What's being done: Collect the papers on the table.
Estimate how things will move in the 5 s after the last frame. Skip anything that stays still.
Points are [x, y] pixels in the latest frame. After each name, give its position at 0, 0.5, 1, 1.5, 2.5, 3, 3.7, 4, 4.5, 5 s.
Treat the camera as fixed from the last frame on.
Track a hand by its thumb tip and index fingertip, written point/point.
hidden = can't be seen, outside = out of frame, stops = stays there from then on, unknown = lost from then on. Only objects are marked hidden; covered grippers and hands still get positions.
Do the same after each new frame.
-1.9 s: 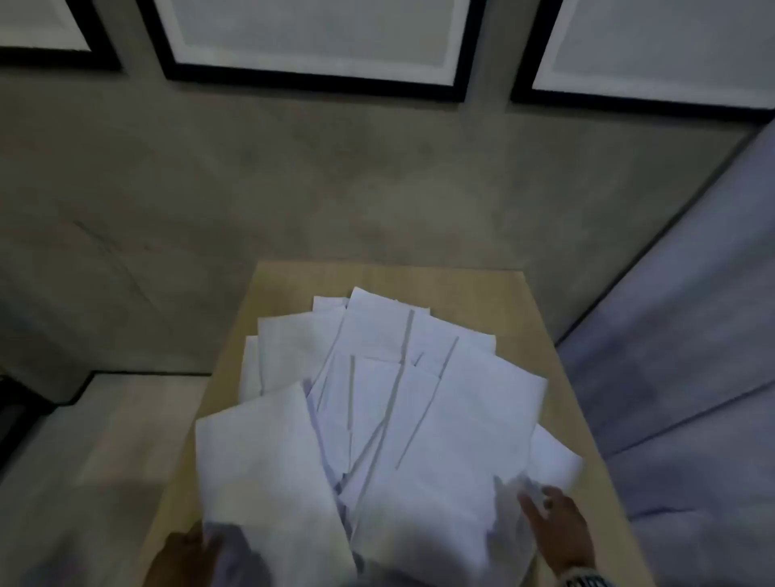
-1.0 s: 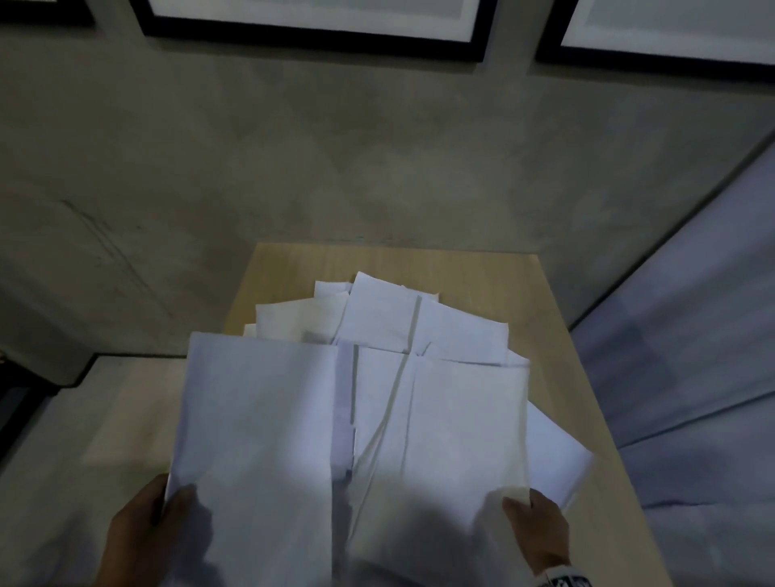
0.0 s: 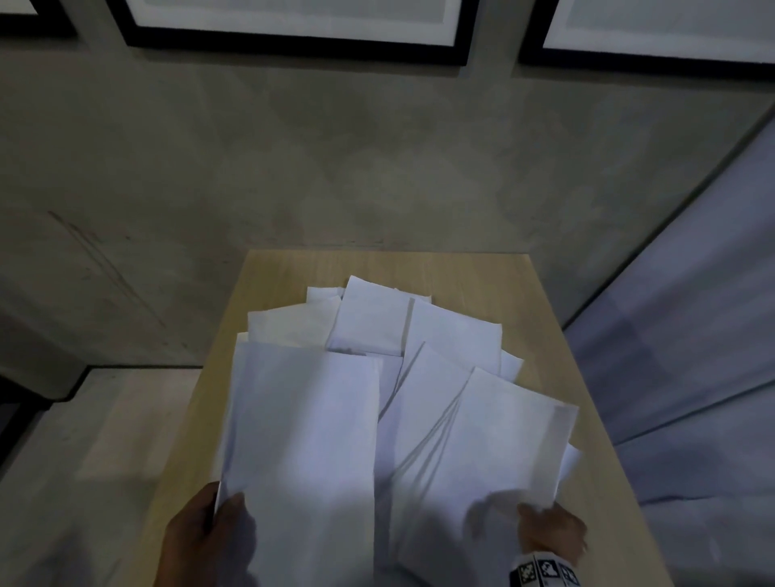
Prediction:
stack of white paper sheets: [418, 466] [419, 465] [425, 453] [455, 468] [477, 465] [468, 465] [440, 473] [432, 478] [447, 457] [431, 455]
left hand: [241, 489]/[249, 510] [270, 470]/[256, 500] [363, 432]/[352, 442] [374, 428]/[373, 449] [348, 422]/[329, 398] [329, 396]/[329, 399] [271, 393]/[272, 395] [242, 370]/[230, 392] [286, 370]/[281, 392] [404, 468]/[389, 440]
right hand: [517, 510]/[531, 520] [512, 467]/[526, 457] [478, 459]/[477, 445] [489, 503]/[485, 481] [513, 503]/[516, 487] [507, 492]/[503, 480] [476, 501]/[478, 508] [475, 497]/[481, 507] [457, 471]/[475, 500] [446, 469]/[449, 473]

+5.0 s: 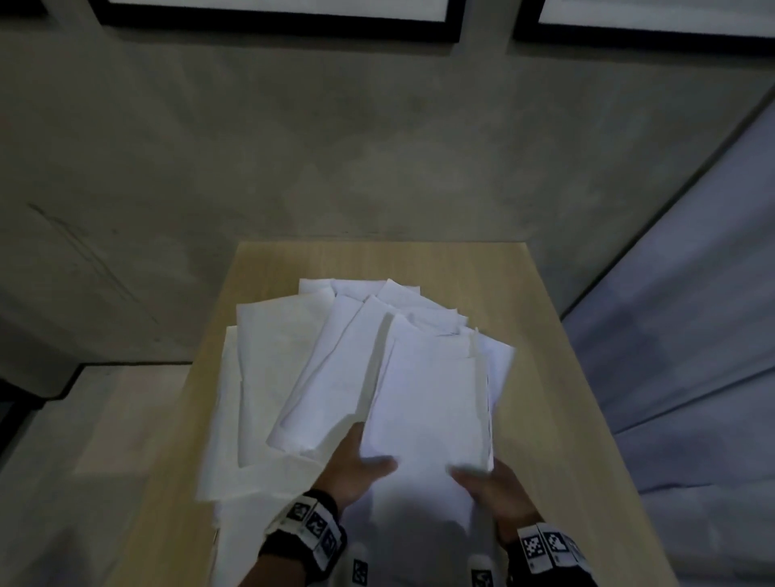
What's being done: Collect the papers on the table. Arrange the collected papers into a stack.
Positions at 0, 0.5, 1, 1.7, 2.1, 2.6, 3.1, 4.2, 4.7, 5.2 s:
stack of white paper sheets: [426, 448] [451, 452] [448, 454] [433, 449] [427, 447] [422, 441] [419, 445] [413, 450] [407, 434] [419, 447]
left hand: [398, 461]/[384, 433] [348, 385]/[312, 360] [336, 379]/[306, 367] [274, 400]/[244, 405] [256, 392]/[251, 392] [210, 364]/[196, 390] [254, 408]/[248, 405] [232, 374]/[216, 391] [372, 448]/[360, 412] [325, 428]/[320, 430]
right hand: [442, 462]/[445, 465] [481, 483]/[485, 488] [481, 481]/[484, 480] [466, 484]/[464, 473] [456, 476]/[461, 467] [454, 472]/[453, 460] [454, 474]/[453, 467] [450, 479]/[453, 472] [453, 435]/[443, 442] [455, 472]/[460, 460]

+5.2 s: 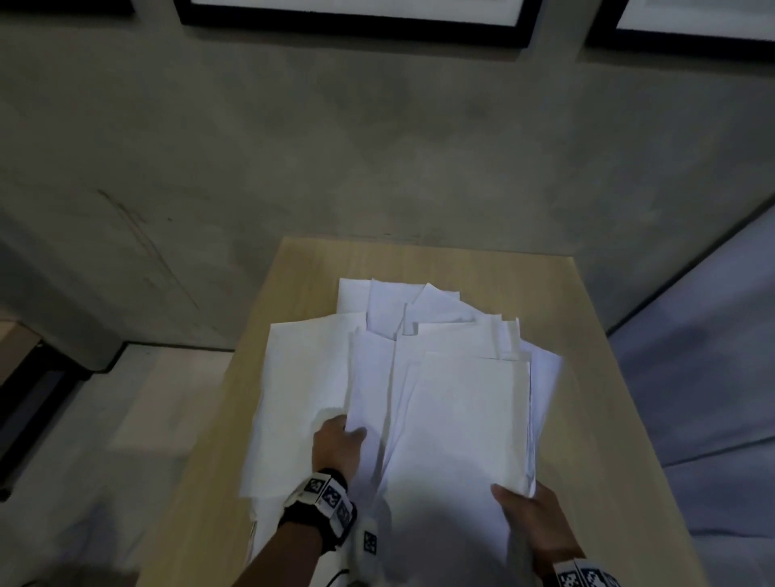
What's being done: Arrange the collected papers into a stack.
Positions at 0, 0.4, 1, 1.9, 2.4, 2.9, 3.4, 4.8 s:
stack of white paper sheets: [455, 460] [448, 460] [445, 459] [439, 497] [438, 453] [440, 462] [425, 460] [501, 473]
left hand: [361, 430]/[355, 431] [279, 430]/[257, 434] [246, 398]/[241, 398] [318, 244]/[323, 260] [361, 389]/[358, 391] [306, 389]/[305, 408] [373, 452]/[355, 443] [409, 386]/[370, 348]
right hand: [493, 491]/[499, 479] [489, 486]/[492, 477] [487, 488]/[487, 477] [490, 487]/[490, 484] [485, 476]/[486, 472] [490, 505]/[488, 497] [480, 485]/[473, 492] [543, 512]/[543, 508]

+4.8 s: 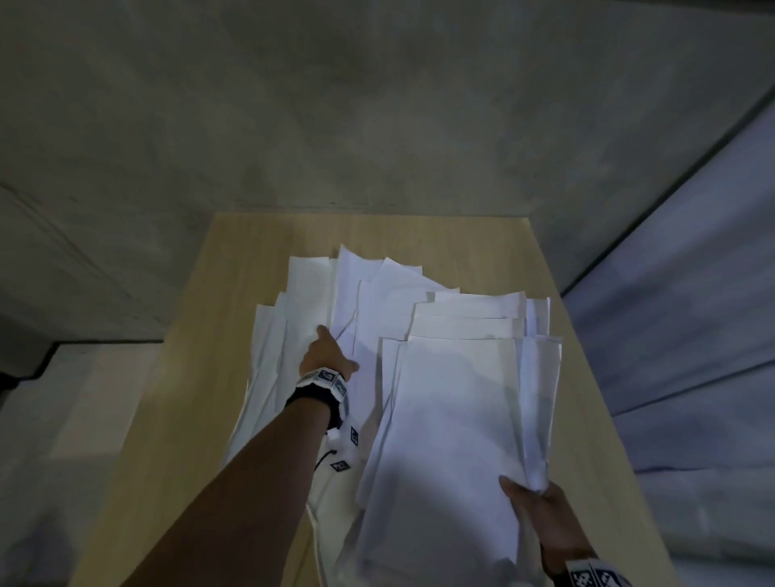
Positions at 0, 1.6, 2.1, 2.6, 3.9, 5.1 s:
stack of white paper sheets: [458, 448] [425, 456] [414, 446] [390, 435] [419, 437] [414, 437]
left hand: [360, 366]/[316, 330] [302, 364]/[286, 368] [219, 286]/[211, 295] [330, 434]/[317, 405] [295, 381]/[293, 383] [231, 372]/[228, 374]
right hand: [500, 484]/[500, 479] [468, 490]/[467, 491] [457, 472]/[456, 476] [465, 477]/[463, 483] [457, 484]/[456, 482] [454, 483]/[455, 483]

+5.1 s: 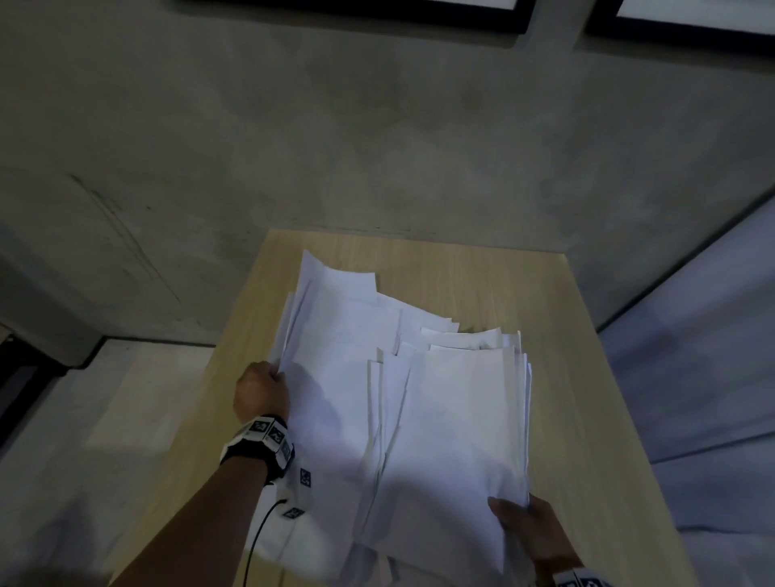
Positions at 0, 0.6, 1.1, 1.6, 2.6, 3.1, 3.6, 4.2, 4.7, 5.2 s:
stack of white paper sheets: [448, 458] [445, 458] [456, 439] [435, 442] [457, 443] [513, 448] [513, 437] [490, 446] [479, 451] [476, 456]
left hand: [279, 376]/[275, 378] [259, 345]/[254, 366] [256, 277]/[246, 303] [386, 435]/[376, 427] [355, 430]/[357, 421] [377, 442]/[383, 425] [329, 390]/[320, 384] [307, 411]/[286, 384] [313, 414]/[291, 394] [258, 377]/[233, 402]
right hand: [487, 507]/[488, 507] [485, 504]/[488, 504] [495, 494]/[492, 494] [491, 492]/[486, 494] [508, 491]/[510, 490] [557, 497]/[554, 492] [550, 481]/[555, 473] [520, 491]/[525, 485] [521, 507]/[519, 491] [505, 503]/[514, 498]

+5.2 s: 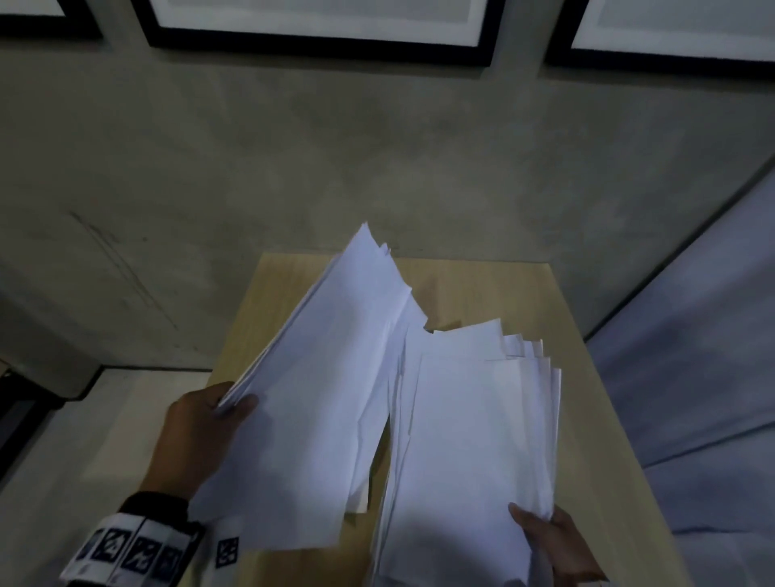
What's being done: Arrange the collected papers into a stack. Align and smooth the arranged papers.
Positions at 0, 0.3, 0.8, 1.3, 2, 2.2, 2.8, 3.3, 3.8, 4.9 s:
stack of white paper sheets: [467, 466] [460, 465] [429, 460] [429, 458] [434, 476] [432, 479] [383, 467] [384, 462] [401, 376] [395, 370]
left hand: [252, 399]/[228, 424] [235, 376]/[212, 401] [372, 484]/[362, 475] [387, 492]/[386, 460] [295, 434]/[249, 422] [290, 444]/[270, 438] [302, 466]/[346, 486] [352, 469]/[348, 462] [356, 397]/[342, 370] [349, 407]/[324, 360]
right hand: [496, 510]/[507, 505] [498, 512]/[506, 512] [493, 524]/[504, 494] [485, 474]/[477, 481] [487, 515]/[490, 509] [465, 528]/[483, 512] [441, 482]/[438, 475] [440, 491]/[435, 456] [443, 404]/[455, 408] [445, 420]/[459, 392]

